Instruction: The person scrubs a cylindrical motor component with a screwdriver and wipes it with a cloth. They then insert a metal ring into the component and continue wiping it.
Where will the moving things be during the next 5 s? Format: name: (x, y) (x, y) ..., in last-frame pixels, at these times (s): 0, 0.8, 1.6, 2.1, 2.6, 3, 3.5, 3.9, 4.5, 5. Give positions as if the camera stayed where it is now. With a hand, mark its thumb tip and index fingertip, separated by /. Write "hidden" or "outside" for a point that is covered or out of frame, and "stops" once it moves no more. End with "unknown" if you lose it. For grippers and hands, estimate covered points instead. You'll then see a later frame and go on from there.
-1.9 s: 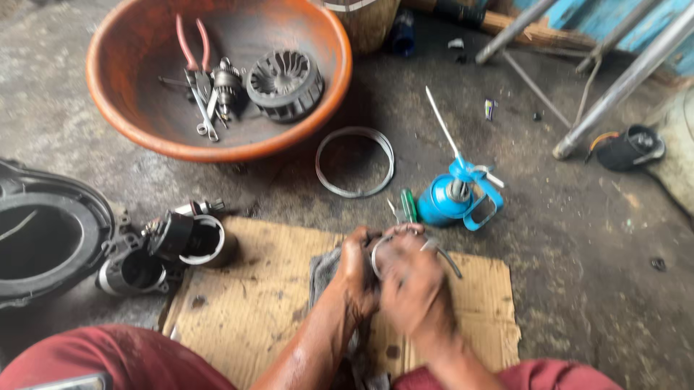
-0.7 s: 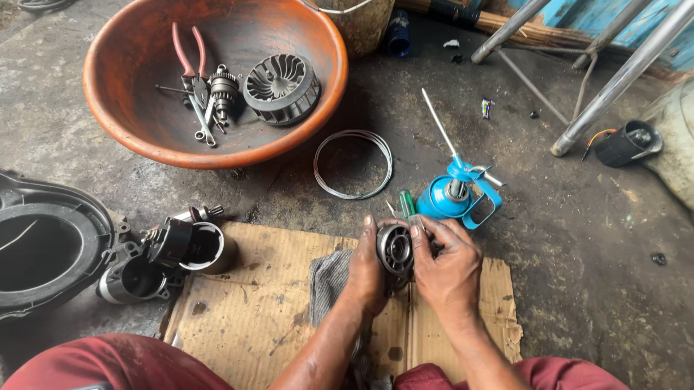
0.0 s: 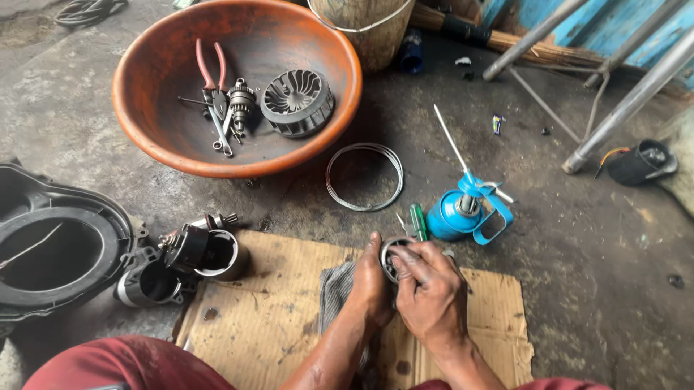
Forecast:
round metal motor housing: (397, 260) (397, 256) (404, 267) (406, 263) (405, 258) (401, 258) (398, 256) (385, 248) (368, 238) (371, 235)
thin brown scraping strip: hidden hidden hidden (413, 233) hidden hidden hidden hidden (396, 285) (394, 282)
left hand: (373, 235)/(411, 241) (379, 237)/(417, 247) (389, 235)/(419, 243) (386, 235)/(417, 241) (387, 232)/(419, 242) (384, 235)/(419, 244) (381, 238)/(417, 245) (353, 223)/(396, 228) (329, 219)/(373, 213) (331, 217)/(376, 213)
right hand: (401, 253)/(397, 241) (408, 259)/(400, 251) (409, 251)/(405, 239) (414, 244)/(418, 231) (408, 246)/(407, 237) (399, 253)/(401, 242) (398, 252)/(399, 242) (417, 251)/(412, 242) (408, 247)/(410, 240) (394, 251)/(398, 245)

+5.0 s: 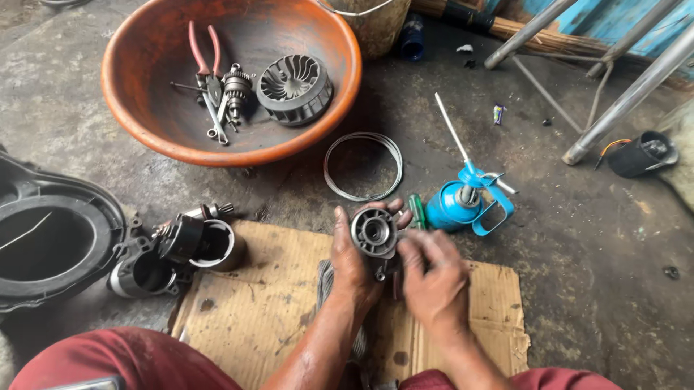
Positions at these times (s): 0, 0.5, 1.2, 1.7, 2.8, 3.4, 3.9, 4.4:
round metal motor housing: (374, 232) (370, 236) (369, 242) (370, 237) (414, 229) (387, 237) (372, 233) (353, 222)
grey cloth rag: (326, 284) (326, 284) (326, 284) (326, 284) (413, 324) (403, 336) stops
thin brown scraping strip: (398, 280) hidden hidden (392, 246) hidden (188, 339) (182, 342) (409, 259)
left hand: (334, 213)/(380, 210) (334, 213)/(376, 209) (329, 220)/(370, 213) (332, 220)/(366, 211) (358, 213)/(393, 224) (336, 206)/(395, 199) (315, 193)/(384, 193) (297, 196)/(357, 188)
right hand: (398, 248)/(402, 242) (395, 251)/(398, 245) (393, 260)/(395, 253) (388, 260)/(393, 253) (394, 273)/(412, 249) (375, 308)/(381, 284) (225, 321)/(222, 299) (431, 276)/(417, 260)

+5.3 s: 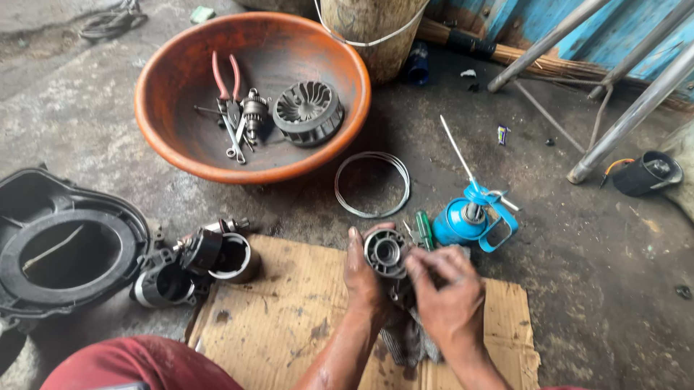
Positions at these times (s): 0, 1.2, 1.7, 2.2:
round metal motor housing: (387, 253) (385, 253) (405, 262) (402, 265)
thin brown scraping strip: (409, 250) (381, 268) hidden hidden
left hand: (349, 232)/(388, 226) (358, 229)/(392, 227) (386, 239)/(424, 243) (380, 237)/(415, 237)
right hand: (406, 271)/(412, 261) (386, 271)/(388, 260) (396, 268)/(395, 256) (415, 250)/(416, 241)

